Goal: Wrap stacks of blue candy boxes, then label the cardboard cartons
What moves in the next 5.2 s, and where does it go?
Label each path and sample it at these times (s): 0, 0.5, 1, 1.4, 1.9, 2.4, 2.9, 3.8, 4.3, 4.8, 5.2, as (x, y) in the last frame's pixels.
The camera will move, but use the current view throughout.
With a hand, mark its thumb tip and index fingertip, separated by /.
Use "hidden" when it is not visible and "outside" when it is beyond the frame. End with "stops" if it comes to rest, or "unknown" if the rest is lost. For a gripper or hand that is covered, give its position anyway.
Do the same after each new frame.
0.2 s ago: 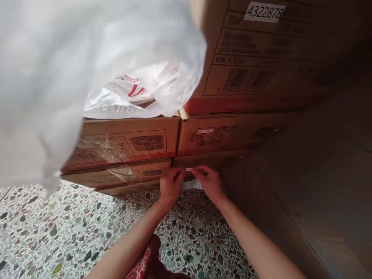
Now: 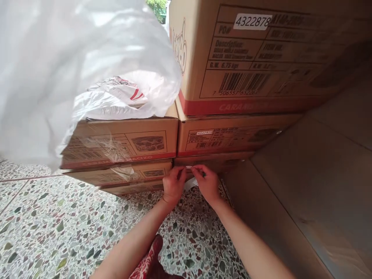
roll of labels on light blue backing strip: (192, 183) (192, 183) (193, 180) (200, 186) (183, 206) (158, 217) (143, 221) (120, 210) (117, 233) (99, 230) (66, 222)
small white number sticker: hidden hidden hidden hidden hidden hidden hidden hidden (111, 203) (100, 204) (44, 165)
left hand: (184, 169)/(184, 169) (184, 165)/(184, 166) (184, 165)/(181, 166) (186, 174)/(190, 174) (171, 195)/(172, 198) (147, 205)/(152, 205) (136, 207)/(136, 208) (113, 213)/(120, 213) (107, 213)/(115, 203) (85, 205)/(92, 208) (10, 173)/(21, 177)
right hand: (193, 167)/(192, 170) (193, 164)/(191, 166) (193, 161)/(197, 167) (206, 165)/(202, 175) (181, 190)/(183, 191) (157, 209)/(160, 207) (134, 212)/(137, 211) (115, 215)/(116, 215) (110, 219)/(109, 209) (87, 212)/(94, 208) (62, 186)/(68, 166)

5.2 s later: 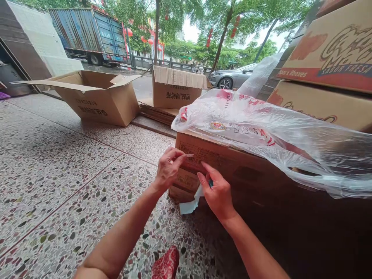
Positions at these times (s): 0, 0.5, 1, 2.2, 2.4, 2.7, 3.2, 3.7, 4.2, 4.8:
roll of labels on light blue backing strip: (196, 197) (193, 189) (193, 191) (205, 209) (202, 211) (202, 213) (200, 220) (201, 221) (202, 215) (202, 215)
small white number sticker: (189, 156) (190, 149) (190, 149) stops
left hand: (185, 155)/(185, 159) (187, 147)/(188, 150) (187, 146)/(184, 149) (195, 198)/(192, 201) (190, 193)/(188, 195) (187, 192)/(187, 192) (197, 207)/(197, 206) (196, 209)/(195, 212) stops
right hand: (201, 174)/(201, 162) (197, 164)/(193, 150) (206, 166)/(195, 149) (206, 202)/(203, 200) (204, 208)/(201, 202) (202, 207)/(201, 207) (198, 208)/(197, 210) (198, 211)/(198, 213) (201, 208)/(202, 204) (198, 206)/(203, 204)

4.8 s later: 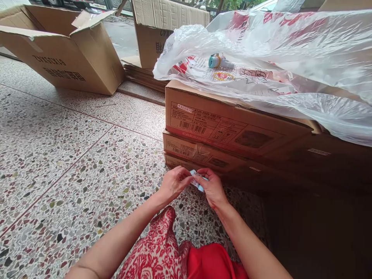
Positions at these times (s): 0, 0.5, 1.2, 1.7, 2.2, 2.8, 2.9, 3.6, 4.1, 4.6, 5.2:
roll of labels on light blue backing strip: (196, 181) (196, 182) (192, 195) (189, 185) (180, 170) (176, 164) (176, 164) (184, 167) (189, 183) (188, 183) (186, 185)
small white number sticker: hidden hidden (180, 170) (184, 166) (176, 147) stops
left hand: (192, 176)/(190, 179) (190, 176)/(190, 179) (184, 174)/(184, 173) (180, 163)/(179, 165) (171, 145)/(172, 148) (172, 144)/(173, 147) (172, 144)/(173, 147) (163, 145)/(160, 140) (184, 171)/(181, 175) (185, 171)/(181, 173) (184, 175)/(182, 177)
right hand: (193, 174)/(198, 172) (191, 176)/(197, 172) (190, 172)/(183, 174) (186, 166)/(182, 166) (180, 151)/(181, 156) (179, 144)/(183, 152) (179, 144)/(183, 152) (187, 148)/(189, 159) (189, 174)/(189, 175) (187, 178)/(188, 178) (186, 179)/(187, 179)

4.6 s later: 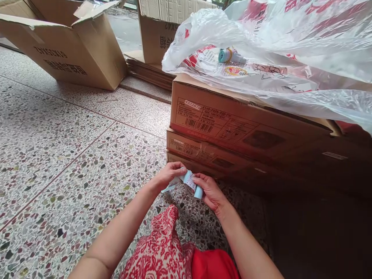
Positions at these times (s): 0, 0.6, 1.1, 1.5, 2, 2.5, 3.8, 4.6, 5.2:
roll of labels on light blue backing strip: (192, 183) (190, 185) (188, 186) (188, 186) (187, 198) (186, 193) (178, 185) (187, 178) (204, 192)
small white number sticker: hidden hidden hidden hidden (181, 178) (180, 176) (174, 161) hidden hidden
left hand: (189, 170)/(184, 172) (188, 175)/(185, 176) (184, 171)/(183, 169) (185, 180)/(184, 183) (177, 177)/(179, 178) (179, 174)/(177, 175) (173, 160)/(174, 162) (164, 155)/(166, 153) (201, 179)/(194, 183)
right hand: (191, 178)/(192, 178) (190, 179)/(190, 179) (188, 180)/(189, 181) (185, 180)/(186, 183) (184, 179)/(180, 178) (185, 173)/(180, 176) (179, 160)/(180, 165) (189, 160)/(186, 168) (204, 182)/(205, 185)

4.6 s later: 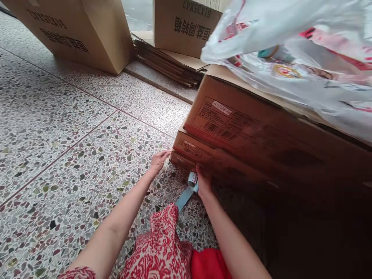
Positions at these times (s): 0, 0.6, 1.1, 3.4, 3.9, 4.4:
roll of labels on light blue backing strip: (192, 182) (212, 202) (220, 208) hidden (233, 217) (232, 211)
left hand: (169, 154)/(170, 152) (211, 189)/(202, 190) (219, 190)/(215, 190) (252, 215)/(249, 215) (243, 188)/(242, 188) (239, 185)/(237, 184)
right hand: (197, 164)/(192, 171) (213, 191)/(212, 194) (224, 200)/(220, 198) unknown

